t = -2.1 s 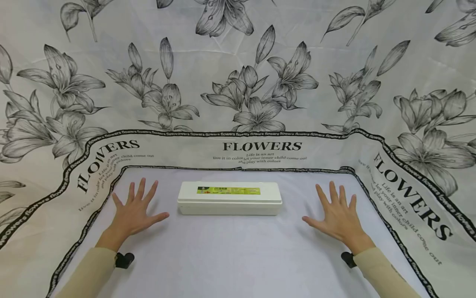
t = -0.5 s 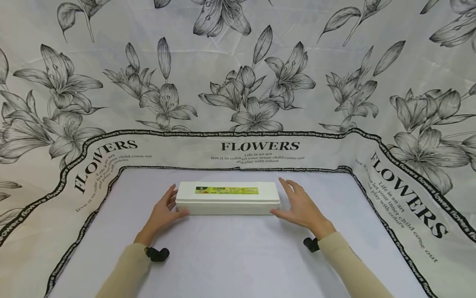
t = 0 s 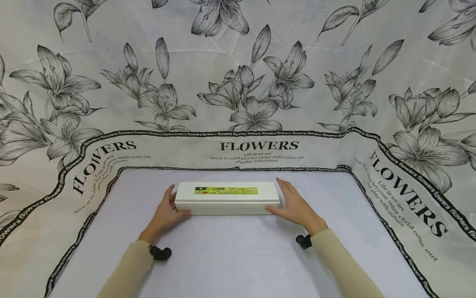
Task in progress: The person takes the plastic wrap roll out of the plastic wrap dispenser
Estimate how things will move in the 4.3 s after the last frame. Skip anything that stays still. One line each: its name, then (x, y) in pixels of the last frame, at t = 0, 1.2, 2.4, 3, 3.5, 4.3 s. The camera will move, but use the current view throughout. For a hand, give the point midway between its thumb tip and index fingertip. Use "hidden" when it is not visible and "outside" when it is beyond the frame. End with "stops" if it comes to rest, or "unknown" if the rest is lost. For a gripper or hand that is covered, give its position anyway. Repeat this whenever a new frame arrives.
right hand: (278, 192) (269, 191) (266, 193) stops

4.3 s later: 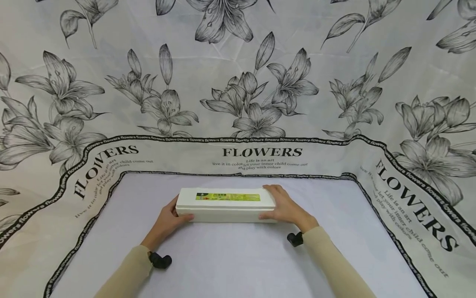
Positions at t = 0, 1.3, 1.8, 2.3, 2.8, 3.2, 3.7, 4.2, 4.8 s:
white dispenser lid with yellow-green label: (228, 199) (228, 197) (229, 194) (234, 190) (244, 191) (251, 192) (262, 193) (272, 190) (285, 191)
right hand: (268, 200) (266, 199) (265, 195) (272, 195) (283, 195) (290, 195) (301, 198) (311, 199) (324, 200)

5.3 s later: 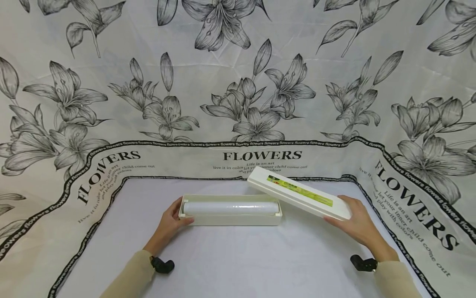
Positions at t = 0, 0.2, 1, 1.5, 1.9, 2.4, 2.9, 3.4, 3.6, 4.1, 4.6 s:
white dispenser lid with yellow-green label: (299, 194) (304, 195) (319, 198) (327, 203) (332, 205) (336, 208) (340, 210) (342, 211) stops
right hand: (338, 205) (342, 207) (356, 214) (363, 222) (370, 224) (376, 227) (381, 230) stops

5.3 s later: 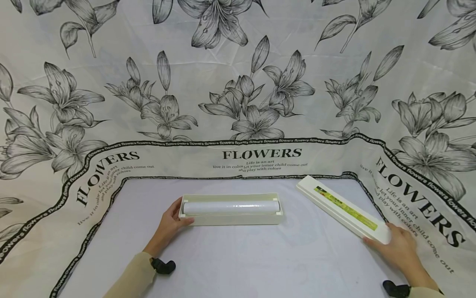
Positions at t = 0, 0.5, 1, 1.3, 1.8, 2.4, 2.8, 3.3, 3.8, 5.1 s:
right hand: (384, 229) (380, 228) (373, 220) (361, 213) (339, 206) (320, 199) (313, 193) (300, 192) (285, 195) (276, 203)

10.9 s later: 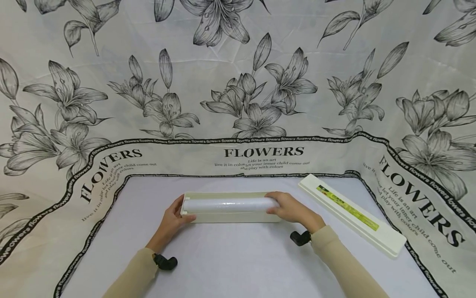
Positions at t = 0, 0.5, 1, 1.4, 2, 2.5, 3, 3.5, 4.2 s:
plastic wrap roll: (232, 204) (233, 203) (237, 203) (240, 198) (251, 195) (269, 193) (288, 196) (303, 196) (312, 205)
right hand: (273, 203) (274, 200) (278, 199) (282, 198) (292, 197) (311, 202) (328, 208) (343, 210) (352, 219)

